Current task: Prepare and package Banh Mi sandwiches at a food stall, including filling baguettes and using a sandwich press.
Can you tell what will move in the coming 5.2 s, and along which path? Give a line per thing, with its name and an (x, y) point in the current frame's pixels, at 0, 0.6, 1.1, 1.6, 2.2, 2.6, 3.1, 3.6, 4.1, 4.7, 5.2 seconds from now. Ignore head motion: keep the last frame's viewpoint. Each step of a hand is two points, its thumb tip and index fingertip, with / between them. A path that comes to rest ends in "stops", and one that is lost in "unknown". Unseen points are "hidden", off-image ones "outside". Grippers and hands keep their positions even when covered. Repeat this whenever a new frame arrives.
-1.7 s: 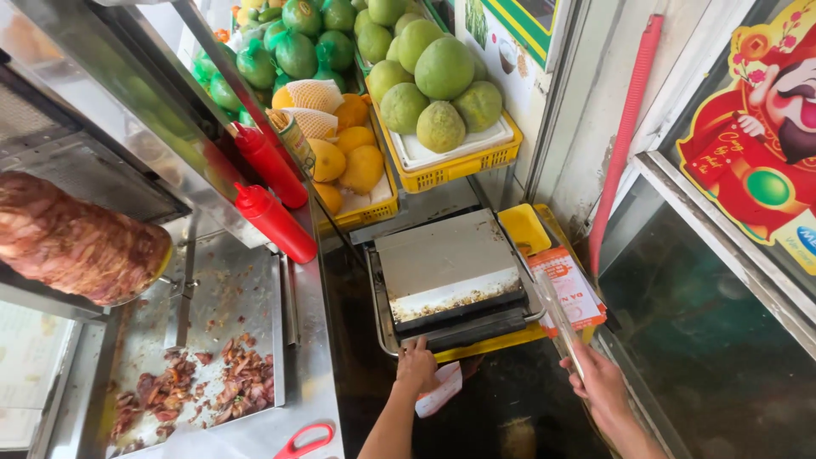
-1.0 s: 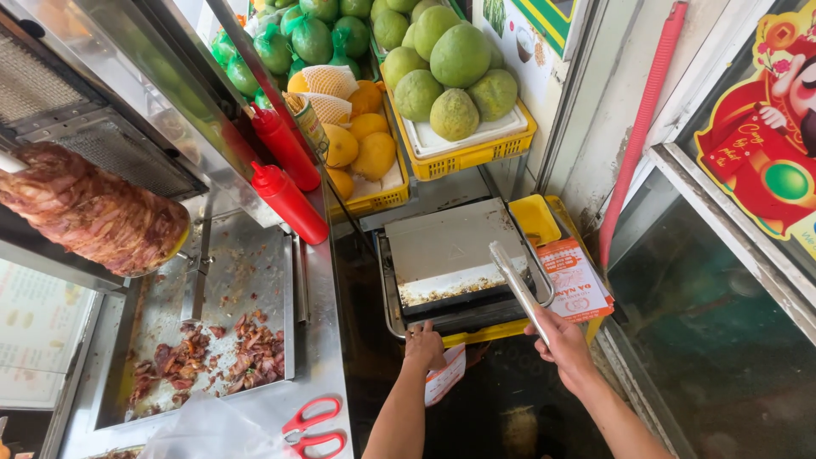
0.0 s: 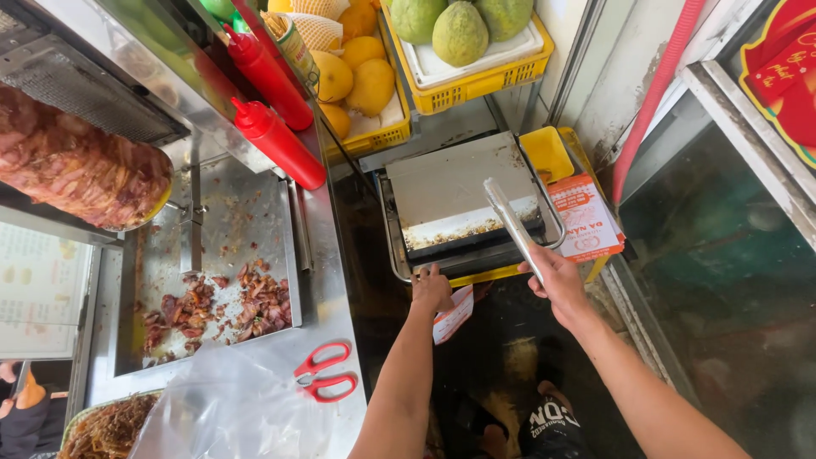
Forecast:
metal tongs: (514, 229) (514, 232) (502, 239) (502, 241) (493, 239) (493, 241) (512, 235) (514, 242) (511, 245) (512, 247) (512, 251)
white and orange paper sandwich bag: (454, 315) (457, 316) (461, 315) (457, 305) (454, 308) (459, 304) (457, 300) (458, 301) (454, 297) (447, 308) (446, 306)
left hand: (451, 300)/(442, 290) (456, 305)/(446, 293) (456, 303)/(446, 291) (451, 300)/(444, 294) (447, 306)/(441, 299) (451, 310)/(441, 297) (448, 303)/(440, 289) (443, 306)/(438, 297) (440, 302)/(435, 293) (434, 317)/(428, 300) (439, 312)/(433, 304)
right hand: (531, 246)/(525, 247) (531, 248)/(523, 250) (521, 256)/(515, 254) (521, 258)/(513, 259) (513, 254)/(505, 254) (512, 260)/(508, 257) (528, 255)/(522, 255) (526, 259)/(522, 261) (523, 260)/(517, 265) stops

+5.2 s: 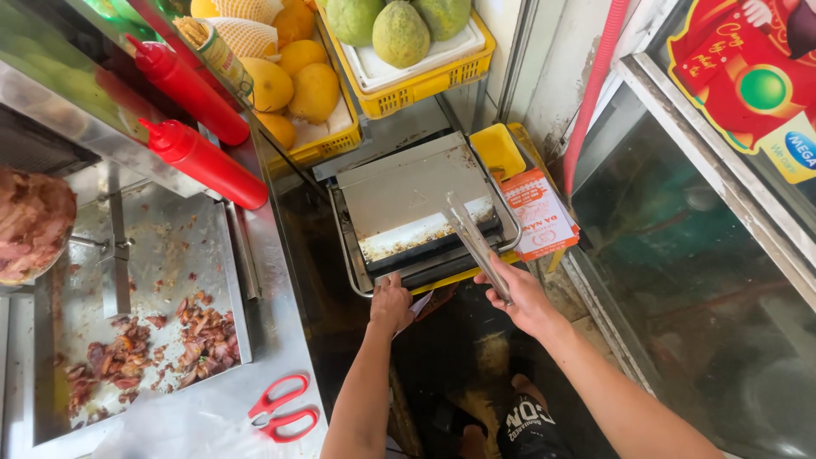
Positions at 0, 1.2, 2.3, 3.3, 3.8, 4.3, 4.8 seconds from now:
metal tongs: (478, 249) (453, 293) (571, 375) (392, 427) outside (196, 441) outside
white and orange paper sandwich bag: (420, 306) (397, 250) (404, 323) outside outside outside outside
steel sandwich press lid: (417, 200) (420, 174) (429, 219) (431, 301) stops
toasted baguette sandwich: hidden (439, 224) (526, 350) (350, 424) outside outside outside
left hand: (412, 314)/(406, 306) (382, 249)/(373, 235) (412, 329)/(403, 327) (342, 399)/(340, 395) outside outside outside
right hand: (491, 254)/(483, 267) (482, 309)/(480, 312) (622, 400)/(606, 400) (425, 397)/(408, 380) outside (254, 404)/(235, 376) outside

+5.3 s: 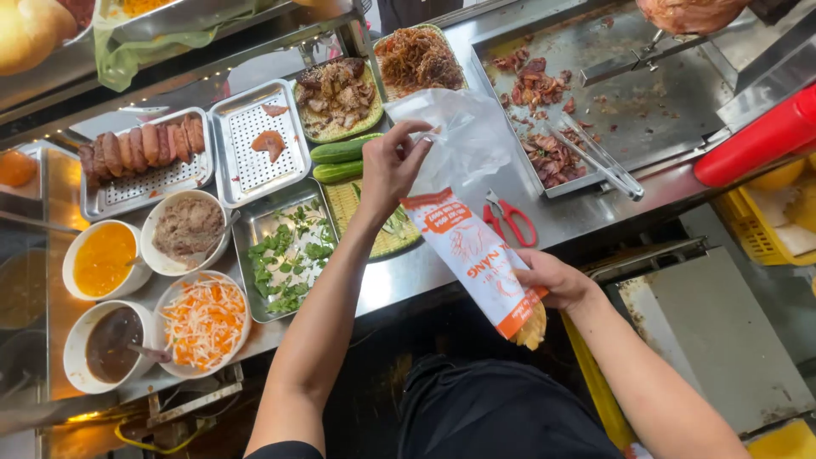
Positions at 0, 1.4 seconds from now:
white and orange paper sandwich bag: (474, 261) (525, 133)
toasted baguette sandwich: (527, 325) (482, 163)
clear plastic bag: (453, 138) (517, 184)
left hand: (429, 141)/(431, 127) (596, 234)/(570, 267)
right hand: (514, 274)/(493, 264) (707, 328)/(681, 332)

